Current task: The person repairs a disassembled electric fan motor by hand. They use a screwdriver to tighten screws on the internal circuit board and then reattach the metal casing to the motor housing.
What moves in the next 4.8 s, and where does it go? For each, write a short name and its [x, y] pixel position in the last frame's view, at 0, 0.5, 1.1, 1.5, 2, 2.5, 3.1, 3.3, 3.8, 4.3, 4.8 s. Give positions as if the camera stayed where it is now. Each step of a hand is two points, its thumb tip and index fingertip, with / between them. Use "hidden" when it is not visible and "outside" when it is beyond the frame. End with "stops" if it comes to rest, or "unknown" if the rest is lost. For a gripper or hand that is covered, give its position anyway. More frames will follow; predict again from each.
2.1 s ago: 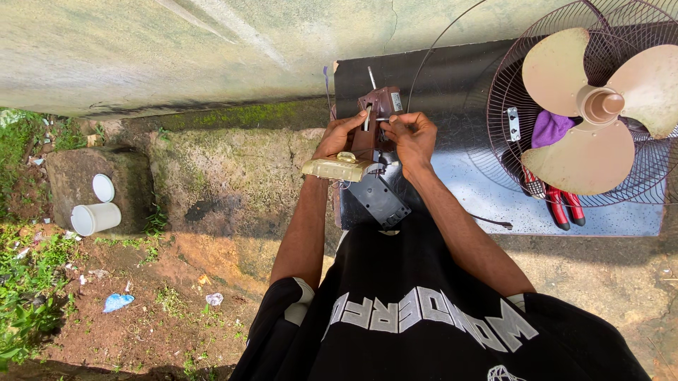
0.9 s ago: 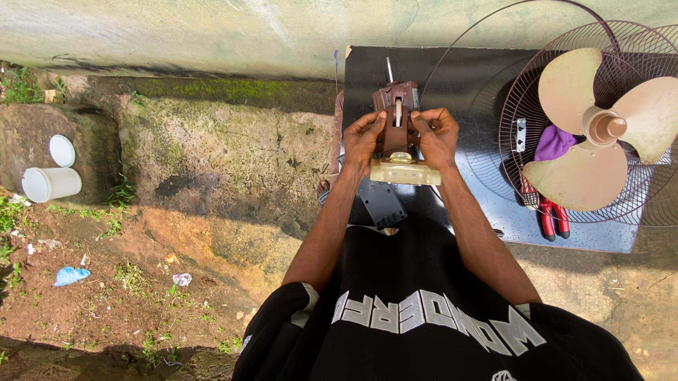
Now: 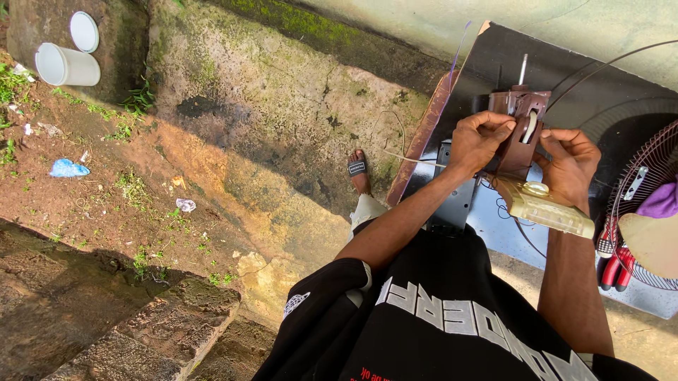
brown fan motor housing with gold control panel: [517, 150] [522, 152] [515, 144] [519, 139] [518, 141] [517, 140] [521, 140] [520, 138] [517, 140] [516, 138] [507, 133]
metal bolt with black knob: [543, 134] [550, 135] [548, 129] [552, 125] [550, 128] [548, 126] [556, 128] [552, 128] [552, 127] [545, 124] [561, 127]
right hand: [545, 133]/[548, 135] [551, 132]/[556, 135] [549, 133]/[555, 128] [552, 130]/[560, 125] [555, 131]/[555, 125] [553, 128]/[551, 127] [557, 134]/[561, 134] [555, 132]/[562, 121] [550, 133]/[558, 119] [548, 123]/[544, 127] [571, 130]/[569, 121]

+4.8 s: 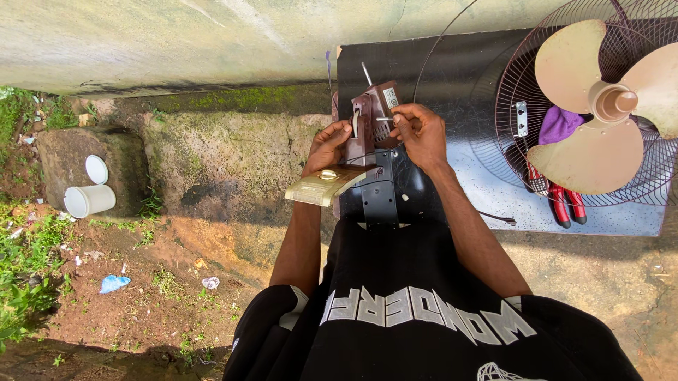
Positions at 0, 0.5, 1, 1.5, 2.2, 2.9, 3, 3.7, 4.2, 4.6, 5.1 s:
brown fan motor housing with gold control panel: [361, 138] [351, 141] [350, 142] [350, 144] [350, 142] [355, 143] [356, 141] [387, 133] [384, 135] [385, 136] [393, 131]
metal bolt with black knob: [388, 119] [371, 128] [362, 128] [360, 130] [360, 128] [370, 128] [370, 125] [401, 116] [397, 117] [397, 119] [404, 112]
left hand: [348, 128]/[352, 123] [333, 133]/[341, 129] [334, 133]/[344, 130] [334, 134]/[345, 129] [338, 136]/[342, 129] [350, 131]/[351, 119] [353, 132]/[353, 120] [380, 125]/[377, 113] [376, 123]/[375, 115] [377, 125]/[375, 121] [383, 125]/[380, 119]
right hand: [396, 118]/[393, 111] [377, 132]/[375, 124] [367, 131]/[363, 124] [364, 135]/[360, 127] [359, 127]/[362, 127] [370, 125]/[372, 133] [371, 123]/[372, 133] [402, 118]/[398, 118] [405, 126]/[401, 120] [399, 134]/[397, 125] [416, 124]/[410, 118]

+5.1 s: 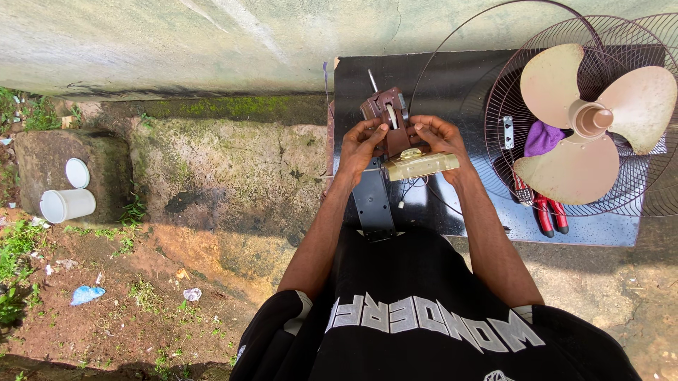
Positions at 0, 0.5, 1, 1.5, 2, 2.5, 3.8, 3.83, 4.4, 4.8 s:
brown fan motor housing with gold control panel: [395, 134] [391, 135] [397, 134] [404, 134] [414, 139] [421, 139] [417, 132] [417, 132] [421, 131] [422, 134]
metal bolt with black knob: [406, 115] [402, 117] [407, 113] [413, 113] [424, 117] [433, 117] stops
dark grey back cover plate: [372, 197] [372, 197] [372, 197] [372, 197] [372, 197] [372, 197] [372, 197] [372, 197] [372, 197] [390, 192]
left hand: [386, 128]/[382, 123] [382, 129]/[378, 126] [386, 126]/[384, 127] [393, 127]/[390, 127] [398, 133]/[397, 131] [398, 143]/[396, 140] [416, 144]/[402, 131] [415, 144]/[403, 131] [411, 144]/[406, 137] [413, 146]/[407, 140]
right hand: [418, 127]/[411, 122] [417, 133]/[413, 127] [409, 189]/[411, 193] [380, 189]/[392, 189] [393, 179]/[403, 189] [406, 178]/[414, 181] [401, 170]/[411, 172] [401, 170]/[410, 171] [395, 181]/[409, 186] [405, 190]/[424, 182]

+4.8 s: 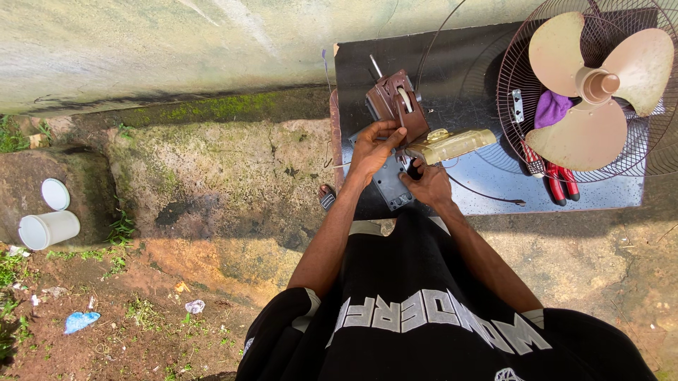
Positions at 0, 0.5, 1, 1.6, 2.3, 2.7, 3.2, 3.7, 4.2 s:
brown fan motor housing with gold control panel: [411, 119] [410, 119] [418, 118] [425, 117] [425, 119] [426, 116] stops
metal bolt with black knob: [418, 97] [419, 97] [427, 97] [434, 95] [434, 98] [437, 95] stops
dark grey back cover plate: [389, 178] [374, 156] [374, 138] [380, 134] [379, 137] stops
left hand: [404, 131]/[397, 126] [407, 130]/[398, 125] [407, 134]/[400, 126] [412, 141]/[407, 131] [412, 141]/[408, 131] [381, 138]/[359, 126] [390, 140]/[367, 123] [383, 137]/[361, 122] [381, 135]/[362, 124]
right hand: [399, 177]/[416, 167] [376, 195]/[398, 158] [377, 178]/[397, 154] [386, 175]/[411, 161] [397, 161]/[417, 155] [404, 155]/[435, 148] [412, 153]/[444, 146] [407, 156]/[441, 149] [408, 160]/[441, 160]

